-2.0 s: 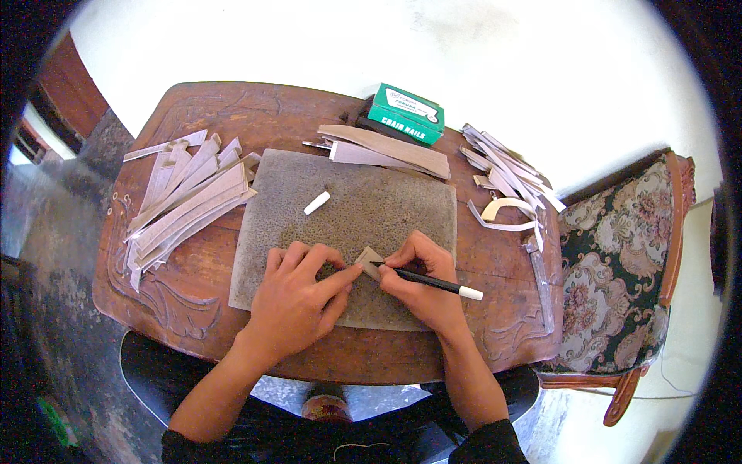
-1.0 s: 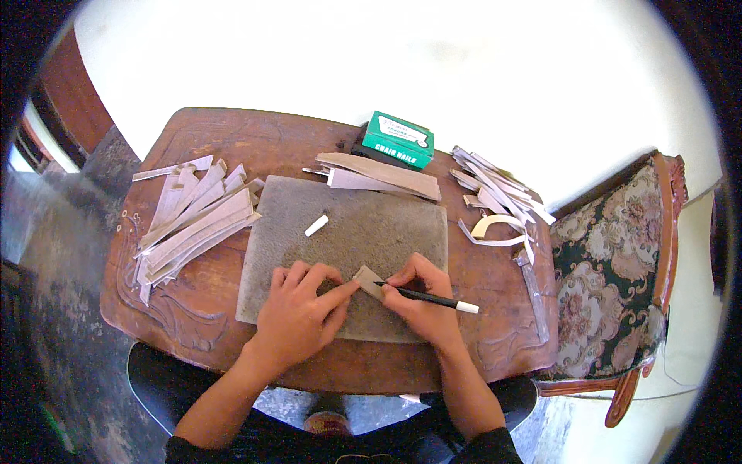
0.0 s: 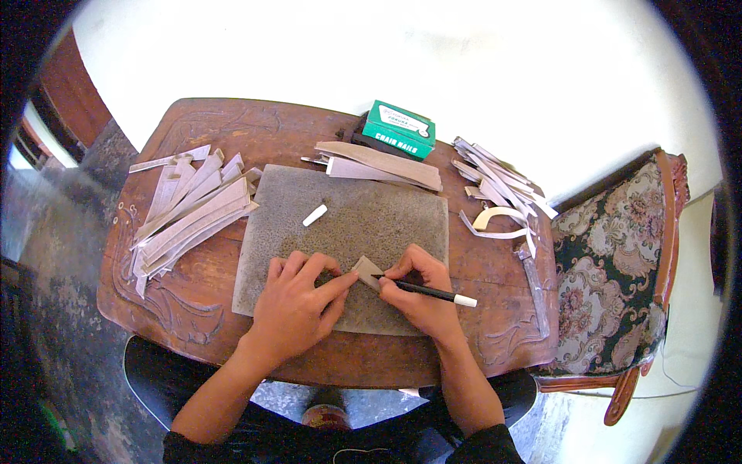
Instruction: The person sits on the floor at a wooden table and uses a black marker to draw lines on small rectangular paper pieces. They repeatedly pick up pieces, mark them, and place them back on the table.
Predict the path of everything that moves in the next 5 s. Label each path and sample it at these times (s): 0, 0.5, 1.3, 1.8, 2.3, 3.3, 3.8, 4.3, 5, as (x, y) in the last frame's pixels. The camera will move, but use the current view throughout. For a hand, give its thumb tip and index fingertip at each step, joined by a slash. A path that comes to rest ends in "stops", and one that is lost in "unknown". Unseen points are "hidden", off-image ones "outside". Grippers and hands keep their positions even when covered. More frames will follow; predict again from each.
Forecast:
black marker with white end: (424, 290) (442, 296) (433, 301) stops

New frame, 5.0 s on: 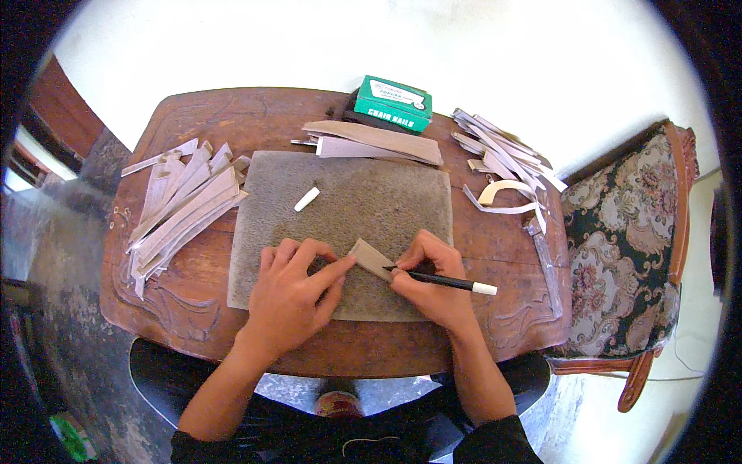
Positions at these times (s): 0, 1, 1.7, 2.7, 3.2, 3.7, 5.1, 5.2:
black marker with white end: (441, 280) (446, 290) (444, 288) (450, 292) (447, 294) (448, 295) (457, 305) (456, 304)
right hand: (392, 274)/(411, 269) (399, 280)/(416, 276) (398, 279)/(416, 276) (404, 282)/(420, 278) (400, 286)/(416, 279) (400, 286)/(418, 280) (412, 291)/(429, 287) (412, 290)/(429, 287)

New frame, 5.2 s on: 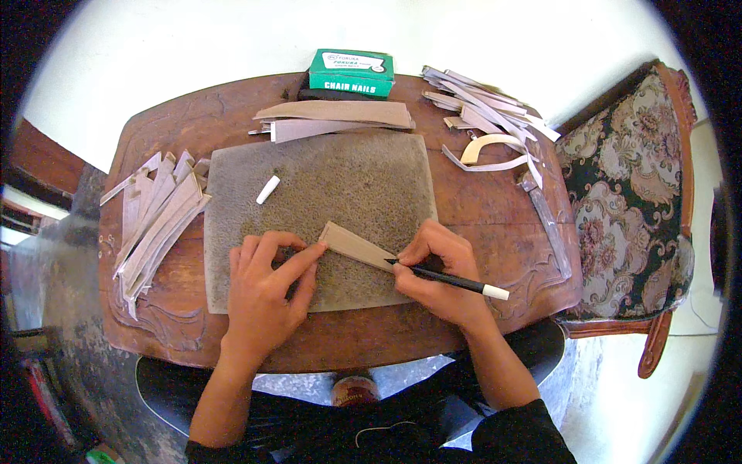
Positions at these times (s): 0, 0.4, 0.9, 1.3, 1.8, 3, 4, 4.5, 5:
black marker with white end: (448, 278) (446, 276) (446, 276) (450, 275) (459, 295) (454, 283) (452, 284) (452, 285) (462, 284)
left hand: (308, 269)/(320, 246) (308, 269)/(320, 246) (305, 269)/(320, 246) (306, 269)/(321, 246) (306, 267)/(319, 244) (347, 299)/(361, 264) stops
right hand: (397, 269)/(415, 263) (394, 270)/(413, 262) (393, 270)/(413, 262) (397, 269)/(415, 260) (404, 281)/(424, 277) (401, 272)/(421, 267) (401, 273)/(420, 268) (402, 274)/(419, 268) (410, 276)/(427, 270)

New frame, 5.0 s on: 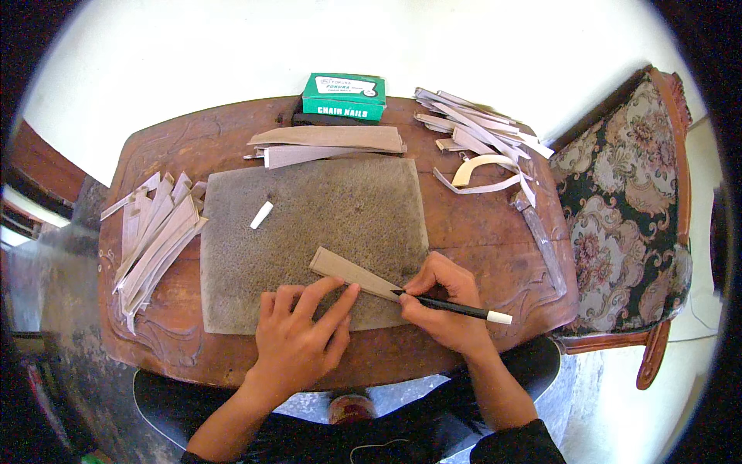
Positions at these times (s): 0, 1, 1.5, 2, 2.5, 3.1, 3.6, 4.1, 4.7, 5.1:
black marker with white end: (452, 306) (449, 307) (458, 303) (459, 318) (458, 314) (456, 314) (466, 312) stops
right hand: (400, 299)/(417, 293) (399, 299)/(416, 293) (404, 301)/(422, 294) (410, 309)/(427, 303) (407, 305)/(426, 298) (406, 304)/(425, 298) (414, 304)/(432, 296) stops

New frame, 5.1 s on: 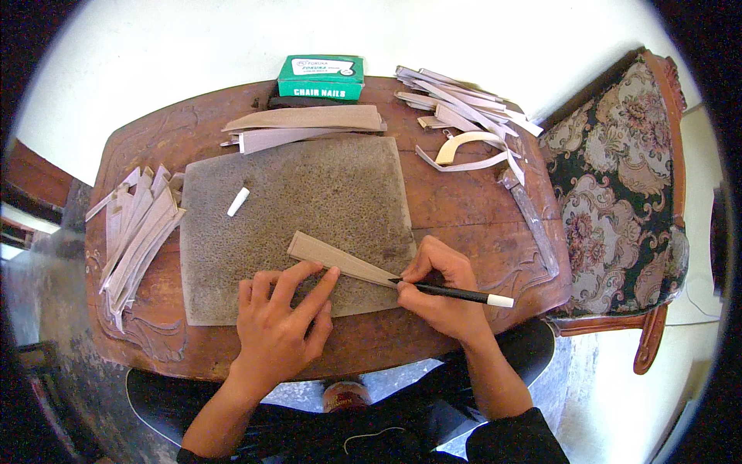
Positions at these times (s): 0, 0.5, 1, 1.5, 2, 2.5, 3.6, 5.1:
black marker with white end: (452, 292) (471, 304) (459, 300) (456, 299) (491, 274) (426, 241) (325, 279) (315, 289)
tapered brown paper strip: (340, 261) (345, 262) (343, 261) (342, 261) (347, 262) (348, 266) (345, 253) (300, 120)
left hand: (320, 308)/(335, 273) (323, 306)/(336, 272) (320, 307)/(334, 272) (320, 308)/(334, 272) (320, 304)/(334, 272) (303, 293)/(312, 261) (285, 271)/(286, 245) (253, 139)/(259, 126)
right hand: (399, 286)/(418, 280) (415, 293)/(434, 287) (409, 289)/(426, 286) (406, 289)/(425, 284) (441, 263)/(452, 268) (403, 293)/(411, 274) (399, 283)/(396, 260) (343, 136)/(338, 124)

